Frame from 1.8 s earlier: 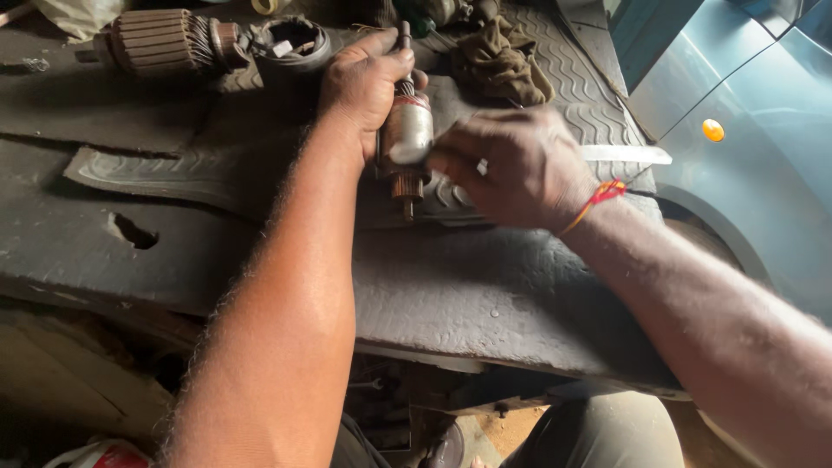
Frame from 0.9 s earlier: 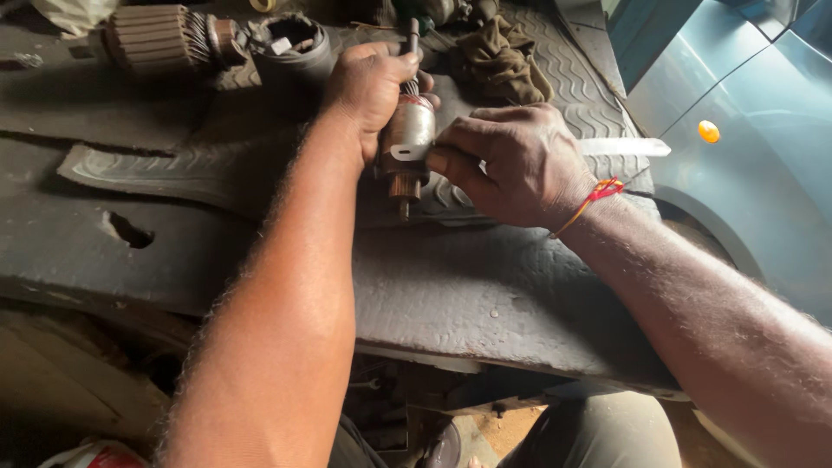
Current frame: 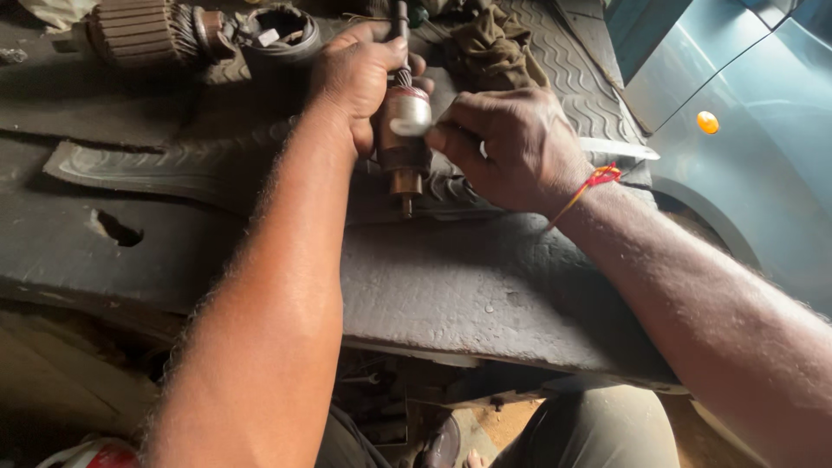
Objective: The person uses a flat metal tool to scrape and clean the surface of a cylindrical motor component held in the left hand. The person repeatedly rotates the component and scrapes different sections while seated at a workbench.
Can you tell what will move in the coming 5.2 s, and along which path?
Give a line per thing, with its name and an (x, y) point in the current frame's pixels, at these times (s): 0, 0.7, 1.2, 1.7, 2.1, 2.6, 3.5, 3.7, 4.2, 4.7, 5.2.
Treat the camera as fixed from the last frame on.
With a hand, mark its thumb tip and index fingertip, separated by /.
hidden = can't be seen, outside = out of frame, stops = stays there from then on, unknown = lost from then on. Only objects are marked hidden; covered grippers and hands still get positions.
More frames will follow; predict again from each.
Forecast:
left hand: (407, 42)/(410, 35) (410, 50)/(415, 51) (408, 52)/(414, 53) (410, 52)/(414, 54) (408, 54)/(411, 56) (409, 50)/(415, 52) (414, 54)/(419, 46) (416, 53)/(417, 37) (410, 63)/(411, 56) stops

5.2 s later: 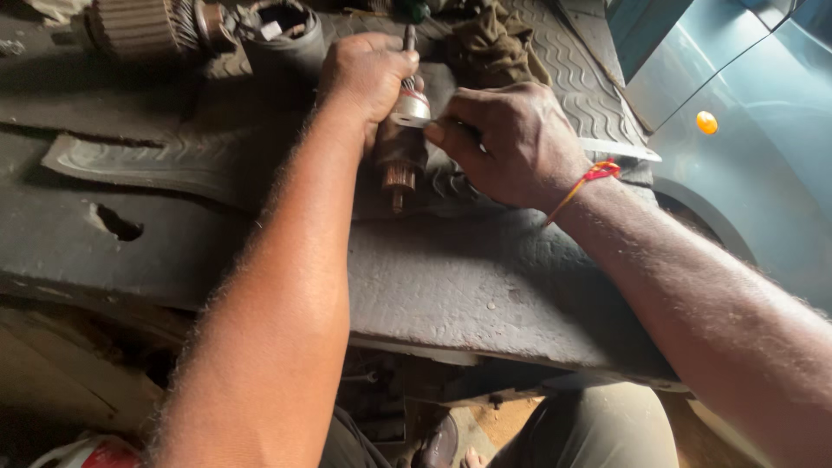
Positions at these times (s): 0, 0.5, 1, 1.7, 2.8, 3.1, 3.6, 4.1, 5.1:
flat metal hacksaw blade: (525, 137) (526, 139) (528, 143) (536, 142) (528, 140) (530, 139) (528, 142) (540, 134) (547, 139)
left hand: (414, 62)/(417, 59) (415, 56)/(419, 54) (423, 60)/(427, 51) (421, 68)/(425, 54) (420, 64)/(421, 63) (421, 63)/(421, 64) (415, 52)/(424, 55) (420, 64)/(430, 45) (421, 65)/(428, 48)
right hand: (435, 138)/(459, 139) (433, 139)/(461, 142) (437, 145)/(459, 145) (437, 135)/(470, 143) (435, 147)/(459, 148) (436, 148)/(461, 147) (437, 151)/(462, 150) (451, 134)/(464, 118) (449, 136)/(468, 128)

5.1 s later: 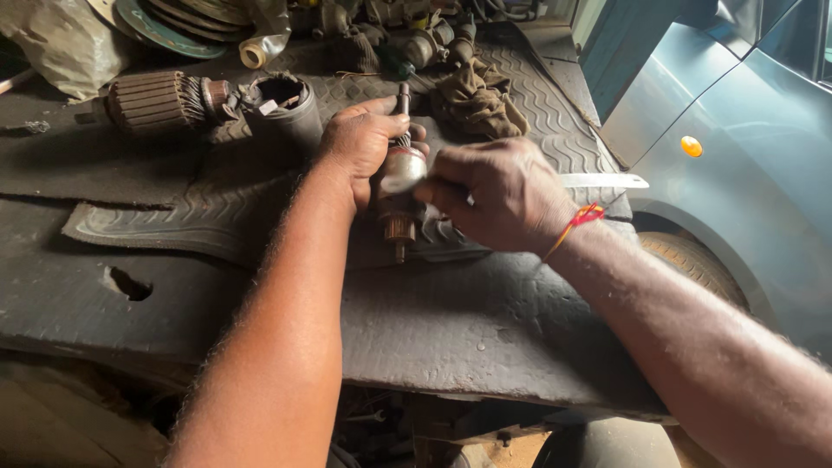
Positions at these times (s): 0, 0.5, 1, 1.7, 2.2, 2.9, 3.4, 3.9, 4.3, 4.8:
small cylindrical motor armature: (402, 181) (405, 182) (400, 179) (395, 187) (394, 186) (390, 190) stops
left hand: (403, 118)/(409, 102) (406, 121)/(414, 104) (398, 109)/(389, 80) (412, 123)/(418, 110) (407, 118)/(416, 107) (401, 124)/(411, 114) stops

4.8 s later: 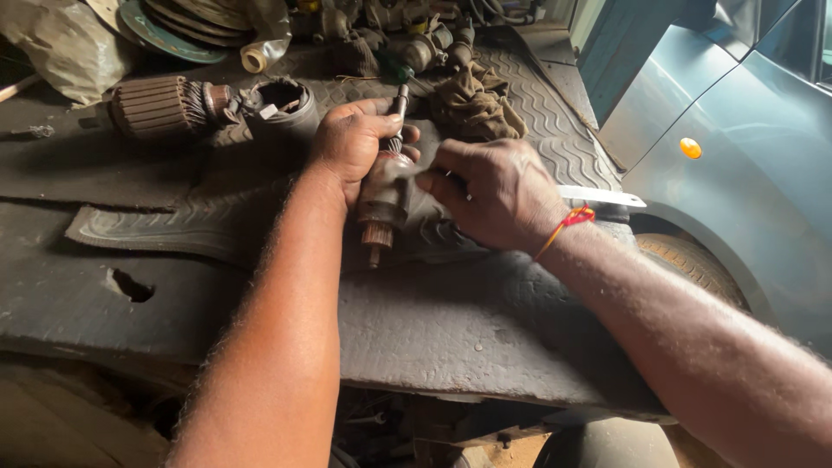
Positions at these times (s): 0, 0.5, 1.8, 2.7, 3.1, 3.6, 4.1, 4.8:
right hand: (418, 183)/(435, 173) (419, 183)/(429, 176) (431, 185)/(449, 184) (429, 191)/(448, 187) (423, 193)/(446, 190) (421, 197)/(442, 193) (427, 205)/(444, 200) (439, 185)/(459, 180)

